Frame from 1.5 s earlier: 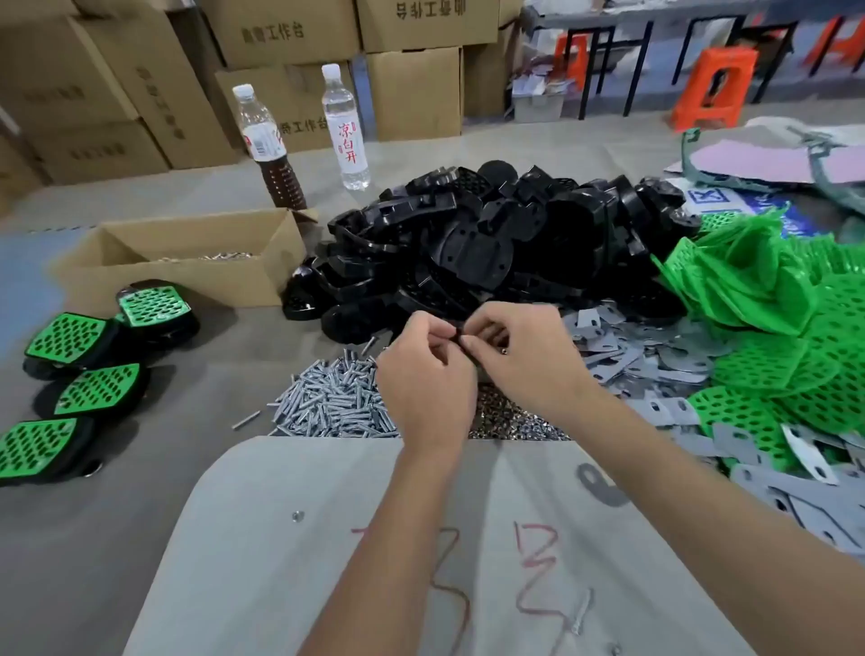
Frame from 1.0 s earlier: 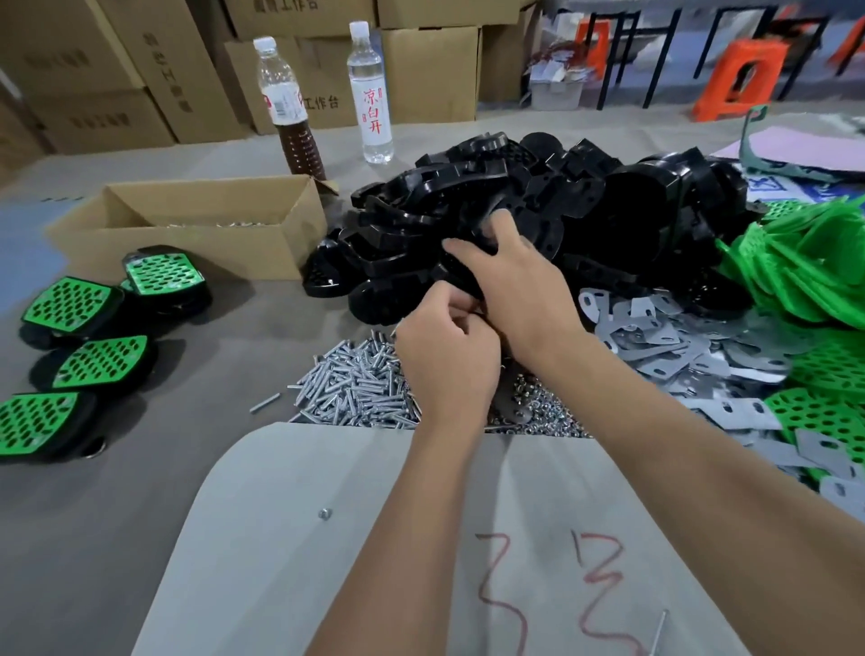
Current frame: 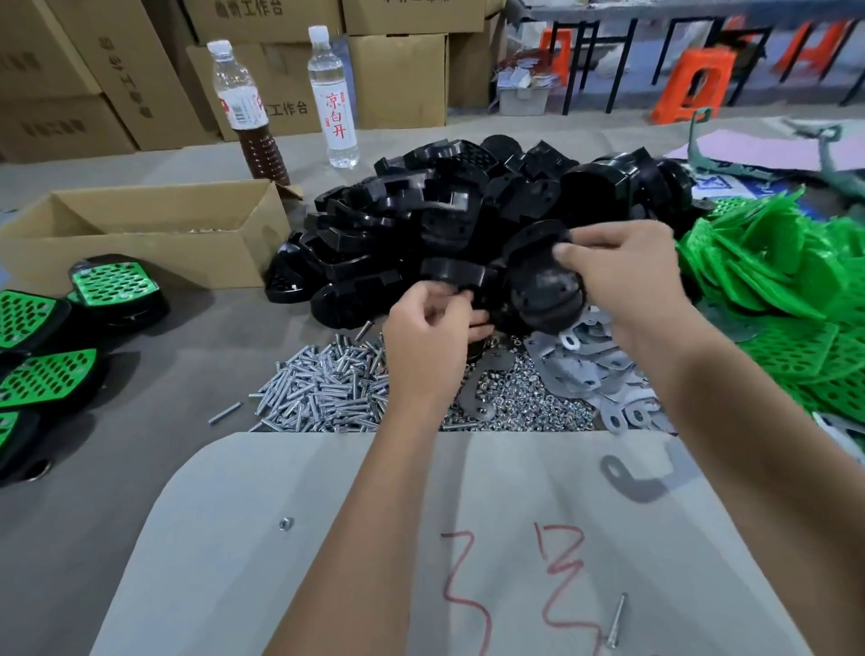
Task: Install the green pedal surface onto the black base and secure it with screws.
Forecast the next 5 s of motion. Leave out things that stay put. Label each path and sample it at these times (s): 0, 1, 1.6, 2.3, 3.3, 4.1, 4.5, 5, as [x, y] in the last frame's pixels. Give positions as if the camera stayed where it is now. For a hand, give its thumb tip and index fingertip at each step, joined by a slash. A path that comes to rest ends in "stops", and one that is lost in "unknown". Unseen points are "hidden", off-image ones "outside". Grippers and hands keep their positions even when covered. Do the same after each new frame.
black plastic pedal base: [543, 277] [652, 351] [514, 341] [495, 332] [511, 319] [488, 297] [534, 325] [545, 328]
green perforated pedal surface: hidden hidden [614, 329] [573, 333] [590, 308] [561, 333] [571, 331] [559, 332]
left hand: [456, 306]/[462, 293] [654, 384]/[639, 313] [520, 279]/[520, 334] [504, 277]/[498, 318] [486, 308]/[476, 322] [497, 324]/[498, 288] [510, 313]/[509, 321] [499, 316]/[512, 323]
right hand: [553, 246]/[557, 242] [753, 345]/outside [619, 323]/[614, 304] [566, 342]/[577, 314] [603, 321]/[617, 288] [568, 321]/[586, 291] [553, 328]/[565, 291] [548, 335]/[563, 285]

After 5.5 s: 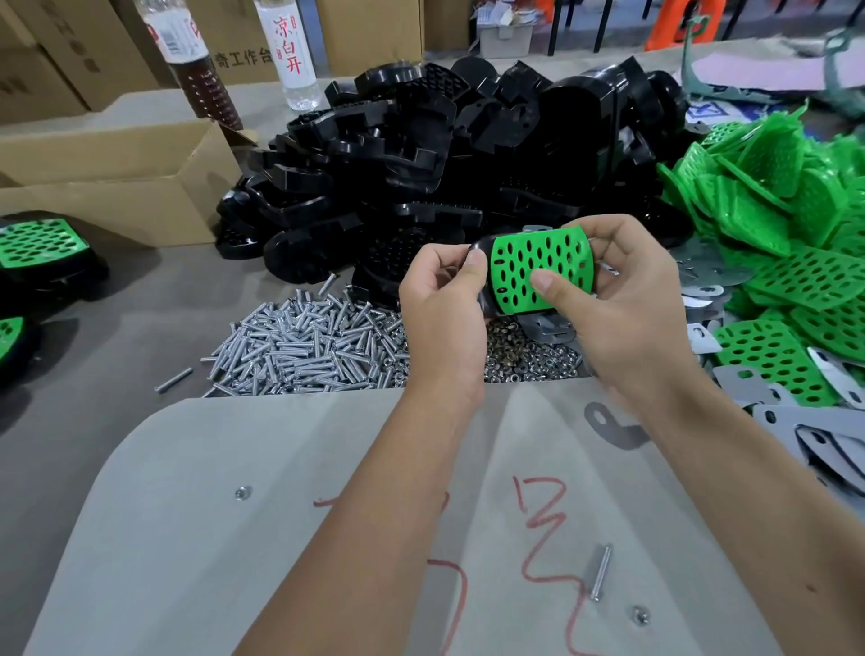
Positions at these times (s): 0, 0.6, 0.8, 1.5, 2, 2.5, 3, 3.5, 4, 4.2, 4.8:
black plastic pedal base: [530, 271] [524, 270] [520, 263] [533, 261] [524, 256] [518, 265] [512, 269] [537, 276] [549, 287] [545, 284] [553, 271]
green perforated pedal surface: [542, 269] [538, 270] [532, 261] [547, 260] [538, 256] [532, 263] [516, 269] [551, 277] [562, 284] [558, 285] [566, 271]
left hand: [476, 259]/[487, 265] [508, 268]/[492, 255] [502, 264]/[490, 255] [518, 266]/[516, 257] [528, 294]/[502, 268] [520, 286]/[518, 264] [473, 236]/[505, 249] [515, 228]/[513, 288] [537, 293]/[542, 281] [525, 293]/[525, 279] [535, 281]/[531, 264]
right hand: [533, 274]/[564, 240] [533, 267]/[588, 247] [565, 246]/[553, 243] [580, 239]/[544, 238] [562, 249]/[592, 256] [561, 253]/[545, 245] [554, 248]/[521, 251] [591, 196]/[594, 292] [600, 203]/[636, 279] [593, 197]/[635, 285] [567, 215]/[570, 279]

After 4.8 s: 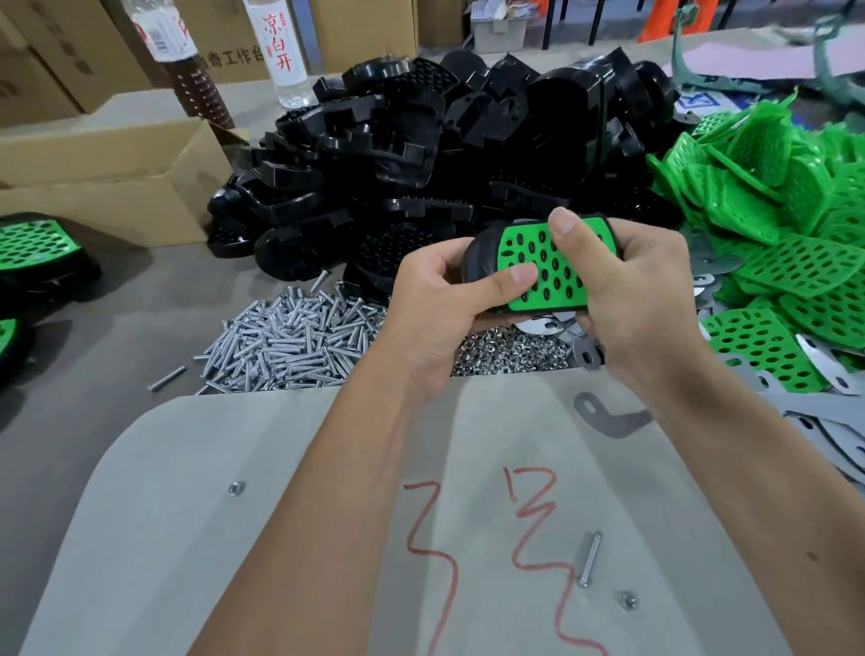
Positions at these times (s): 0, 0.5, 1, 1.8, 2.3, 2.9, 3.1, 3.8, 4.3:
black plastic pedal base: [543, 264] [542, 248] [493, 231] [323, 218] [423, 252] [449, 265] [453, 267] [479, 294] [468, 285]
green perforated pedal surface: [556, 264] [556, 250] [503, 232] [333, 222] [423, 263] [450, 276] [453, 279] [479, 302] [467, 296]
silver screw: hidden hidden hidden hidden [490, 253] [512, 237] [513, 252] [502, 268] [498, 271]
left hand: [525, 274]/[521, 257] [510, 275]/[514, 249] [497, 246]/[492, 227] [331, 226]/[302, 192] [425, 251]/[410, 210] [454, 260]/[443, 224] [458, 263]/[446, 222] [474, 288]/[469, 247] [469, 280]/[465, 229]
right hand: [555, 207]/[561, 272] [575, 187]/[589, 271] [568, 202]/[528, 263] [384, 343]/[395, 340] [485, 267]/[482, 246] [511, 258]/[505, 229] [522, 236]/[502, 244] [512, 258]/[512, 256] [514, 275]/[519, 286]

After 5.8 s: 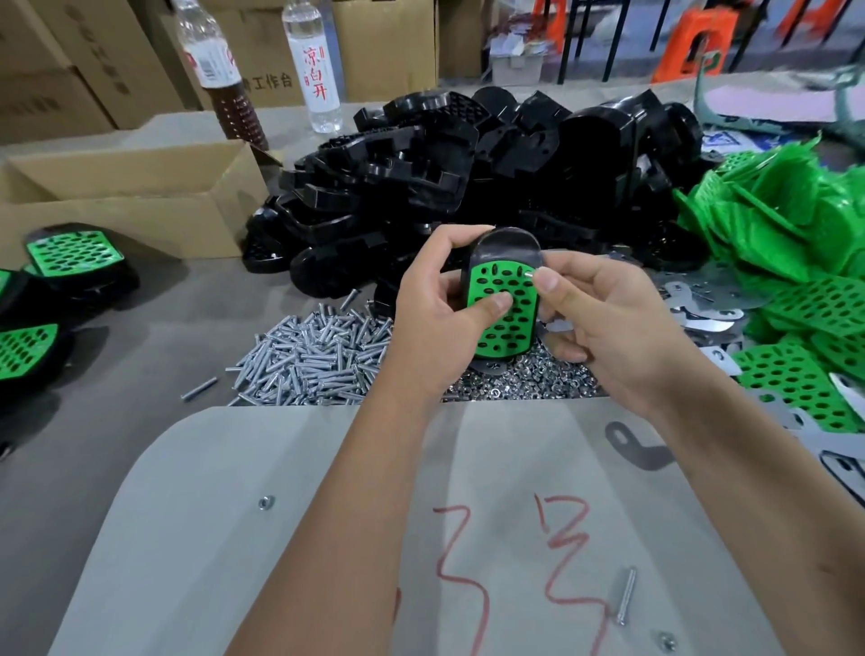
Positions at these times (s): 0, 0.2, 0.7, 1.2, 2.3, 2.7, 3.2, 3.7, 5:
black plastic pedal base: [501, 295] [505, 293] [504, 280] [510, 272] [430, 230] [344, 232] [316, 237] [441, 303] [486, 337]
green perforated pedal surface: [501, 308] [505, 306] [512, 293] [515, 283] [437, 239] [360, 235] [332, 239] [448, 313] [488, 345]
silver screw: [531, 275] [532, 274] [530, 263] [542, 261] [529, 279] hidden hidden hidden hidden
silver screw: hidden hidden hidden hidden hidden hidden hidden [499, 271] [504, 301]
left hand: [506, 301]/[496, 241] [507, 300]/[497, 242] [509, 299]/[482, 261] [506, 301]/[512, 257] [445, 246]/[424, 219] [362, 235]/[331, 219] [333, 239]/[307, 235] [442, 278]/[439, 261] [523, 339]/[508, 275]
right hand: [538, 275]/[515, 266] [539, 277]/[519, 258] [541, 272]/[538, 248] [558, 267]/[548, 301] [534, 288]/[547, 321] [421, 365]/[436, 367] [401, 341]/[392, 343] [515, 283]/[485, 261] [520, 291]/[516, 300]

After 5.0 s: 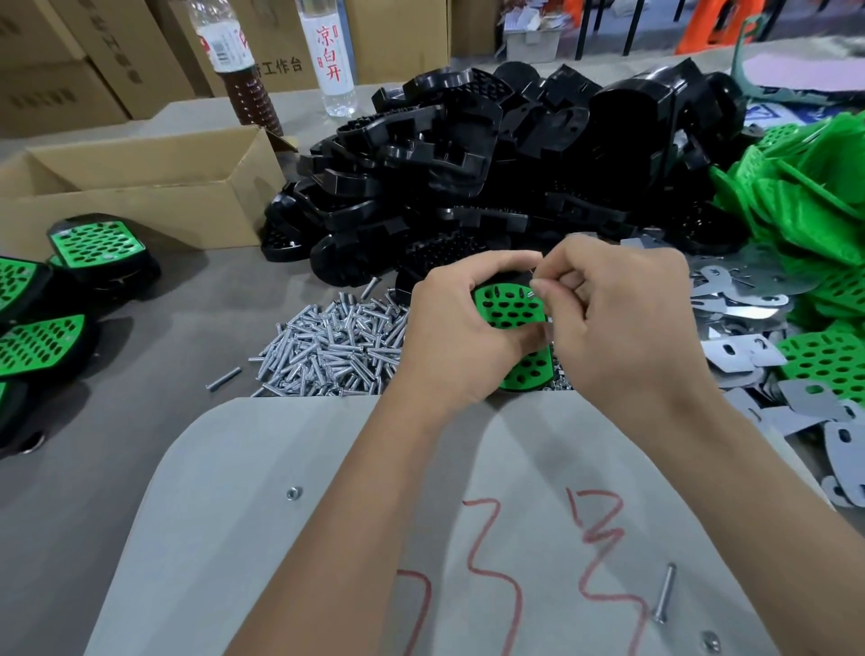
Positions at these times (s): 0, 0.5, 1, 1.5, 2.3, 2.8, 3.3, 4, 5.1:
black plastic pedal base: [514, 327] [512, 322] [539, 302] [535, 295] [543, 296] [364, 221] [399, 234] [517, 284] [514, 264]
green perforated pedal surface: [515, 335] [516, 335] [553, 315] [547, 312] [549, 313] [371, 223] [407, 242] [522, 298] hidden
silver screw: [532, 289] [528, 291] [554, 271] [552, 265] [439, 219] [363, 188] [399, 202] hidden hidden
silver screw: hidden hidden hidden hidden hidden hidden [478, 276] [538, 245] [495, 248]
left hand: [553, 329]/[536, 263] [539, 311]/[489, 238] [542, 299]/[532, 259] [521, 294]/[528, 264] [536, 288]/[540, 260] [334, 216]/[370, 190] [366, 219]/[404, 198] [491, 261]/[530, 259] [513, 268]/[500, 220]
right hand: [550, 279]/[545, 288] [547, 286]/[542, 293] [563, 262]/[565, 308] [567, 251]/[593, 299] [572, 252]/[581, 287] [377, 373]/[409, 335] [501, 281]/[498, 292] [569, 251]/[555, 255] [544, 248]/[516, 239]

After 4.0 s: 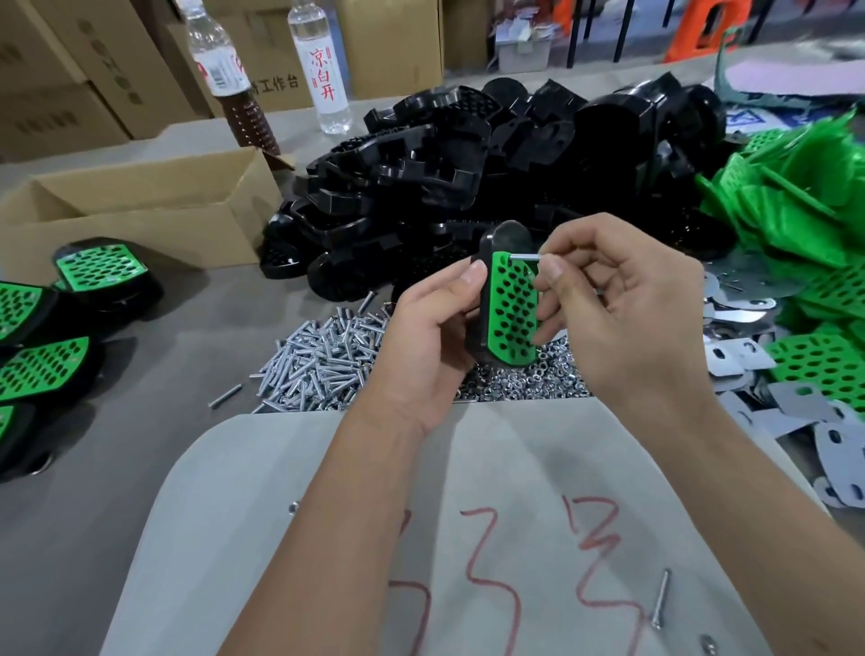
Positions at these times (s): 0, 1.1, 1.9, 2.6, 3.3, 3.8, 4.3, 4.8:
black plastic pedal base: [507, 295] [503, 276] [410, 244] [475, 284] [457, 285] [470, 278] [483, 271] [473, 268]
green perforated pedal surface: [512, 308] hidden [420, 251] [478, 292] [461, 291] [474, 284] [487, 283] [478, 278]
silver screw: hidden hidden [412, 215] [498, 261] [472, 265] [478, 252] [489, 237] [479, 234]
silver screw: [526, 257] [484, 261] [388, 215] [463, 249] [437, 260] [440, 254] [447, 260] [438, 261]
silver screw: hidden hidden hidden [484, 327] [471, 318] [481, 316] [490, 314] [499, 312]
left hand: [481, 273]/[519, 271] [503, 280]/[489, 234] [380, 236]/[406, 218] [429, 259]/[478, 269] [413, 272]/[473, 271] [420, 270]/[471, 282] [473, 264]/[468, 275] [462, 259]/[460, 258]
right hand: [556, 262]/[542, 266] [531, 261]/[504, 252] [489, 336]/[495, 343] [486, 310]/[489, 304] [473, 319]/[477, 319] [480, 310]/[484, 306] [504, 316]/[503, 283] [538, 264]/[540, 238]

